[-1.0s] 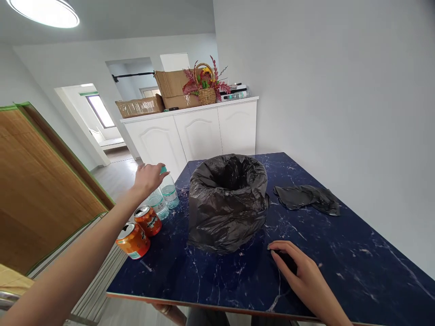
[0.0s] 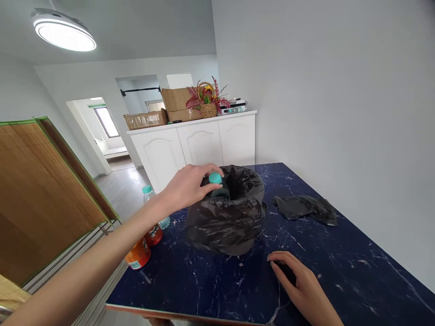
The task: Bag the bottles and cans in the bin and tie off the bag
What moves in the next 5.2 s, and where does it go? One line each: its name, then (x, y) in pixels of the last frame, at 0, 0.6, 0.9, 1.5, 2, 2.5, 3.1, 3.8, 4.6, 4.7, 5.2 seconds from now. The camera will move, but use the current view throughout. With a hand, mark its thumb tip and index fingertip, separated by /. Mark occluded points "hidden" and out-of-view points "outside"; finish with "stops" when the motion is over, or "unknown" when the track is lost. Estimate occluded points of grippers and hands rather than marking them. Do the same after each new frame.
clear plastic bottle with teal cap: (158, 212) (158, 212) (158, 212) (165, 171) (227, 183) (227, 196) stops
orange soda can: (154, 234) (154, 234) (154, 234) (154, 234) (154, 234) (154, 234) (153, 230) (217, 181) (216, 189) stops
orange soda can: (138, 254) (138, 254) (138, 254) (138, 254) (138, 254) (138, 254) (138, 254) (138, 254) (139, 251) (145, 233) (222, 168)
left hand: (221, 185)/(222, 176) (207, 171)/(210, 173) (165, 180)/(162, 173) (158, 171)/(153, 161) (223, 179)/(222, 168) (185, 157)/(195, 159) (155, 232)/(158, 214) (209, 177)/(199, 155) (150, 242)/(146, 229) (150, 228)/(144, 216) (219, 155)/(212, 143)

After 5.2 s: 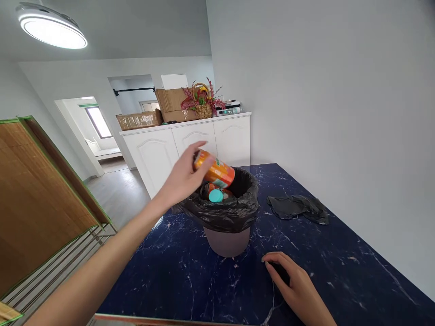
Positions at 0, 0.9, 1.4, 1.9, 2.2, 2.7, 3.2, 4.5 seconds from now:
orange soda can: (215, 169) (226, 185) (226, 185) (226, 185) (226, 185) (226, 185) (226, 185) hidden
black bin liner bag: (222, 205) (222, 205) (222, 205) (222, 205) (222, 205) (217, 204) (218, 180) (219, 158)
left hand: (212, 157)/(205, 144) (177, 250)/(173, 235) (178, 254)/(175, 236) (179, 254)/(175, 236) (178, 255)/(176, 240) (177, 184)/(191, 203) (184, 145)/(186, 155) (206, 117)/(207, 123)
right hand: (266, 262)/(261, 261) (265, 262)/(260, 262) (265, 262)/(260, 261) (264, 260)/(261, 262) (263, 261)/(261, 263) (260, 191)/(264, 208) (260, 145)/(263, 150) (243, 130)/(240, 134)

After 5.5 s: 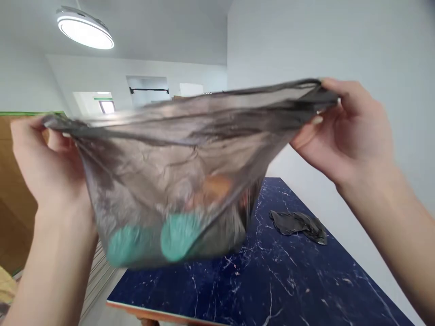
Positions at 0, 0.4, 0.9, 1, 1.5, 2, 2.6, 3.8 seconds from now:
orange soda can: (209, 190) (225, 261) (240, 266) (253, 266) hidden hidden hidden hidden
black bin liner bag: (187, 177) (215, 277) (235, 297) (242, 299) (232, 296) (233, 290) (240, 296) (234, 296)
right hand: (318, 88)/(333, 101) (332, 210)/(333, 227) (378, 250)/(357, 248) (373, 247)/(360, 256) (282, 291)/(299, 316) (256, 284)/(263, 295) (257, 289)/(261, 301) (261, 265)/(252, 264)

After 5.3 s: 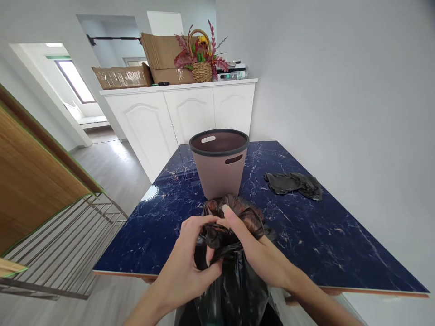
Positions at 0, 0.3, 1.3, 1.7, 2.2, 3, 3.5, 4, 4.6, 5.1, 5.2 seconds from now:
black bin liner bag: (228, 258) (228, 263) (223, 257) (226, 261) (221, 262) (336, 236) (341, 222) (345, 222) stops
left hand: (217, 254)/(218, 218) (205, 246)/(214, 243) (216, 214)/(223, 220) (197, 213)/(202, 215) (195, 219)/(202, 218) (191, 217)/(194, 218) (193, 223)/(195, 225) (194, 223)/(197, 224) stops
right hand: (223, 210)/(202, 240) (229, 254)/(234, 278) (227, 239)/(221, 237) (257, 283)/(249, 288) (225, 256)/(224, 240) (349, 215)/(359, 221) (348, 213)/(360, 223) (278, 237)/(275, 232) (258, 234)/(256, 234) (256, 232)/(252, 235) (256, 232)/(252, 233)

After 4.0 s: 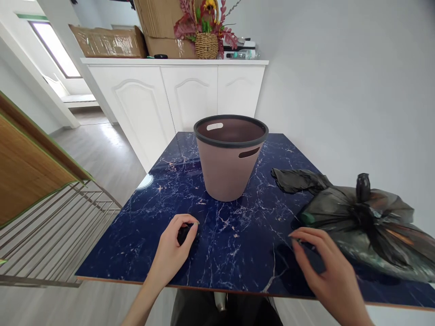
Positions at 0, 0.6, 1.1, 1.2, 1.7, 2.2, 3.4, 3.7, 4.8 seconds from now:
spare black plastic bag: (300, 181) (300, 181) (300, 181) (300, 181) (300, 181) (300, 181) (233, 233) (220, 235) (192, 241)
left hand: (196, 224)/(198, 225) (199, 223)/(199, 224) (197, 222)/(196, 222) (196, 221)/(196, 222) (195, 221)/(196, 223) (195, 223)/(196, 223) (200, 229)/(197, 218) (188, 223)/(180, 218) (138, 223)/(148, 216)
right hand: (297, 246)/(292, 239) (270, 240)/(267, 239) (268, 237)/(262, 239) (267, 237)/(262, 237) (262, 210)/(264, 198) (264, 195)/(273, 191) (239, 250)/(227, 238) (252, 230)/(256, 214) (258, 266)/(254, 247)

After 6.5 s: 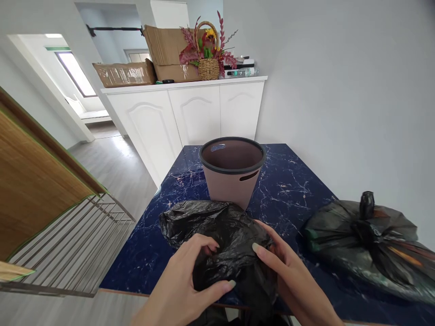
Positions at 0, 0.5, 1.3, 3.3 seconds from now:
spare black plastic bag: (221, 244) (215, 240) (211, 246) (218, 207)
left hand: (224, 275)/(219, 256) (173, 231)/(172, 244) (220, 271)/(218, 276) unknown
right hand: (256, 239)/(250, 220) (262, 254)/(257, 239) (252, 256)/(249, 278) (393, 194)/(353, 223)

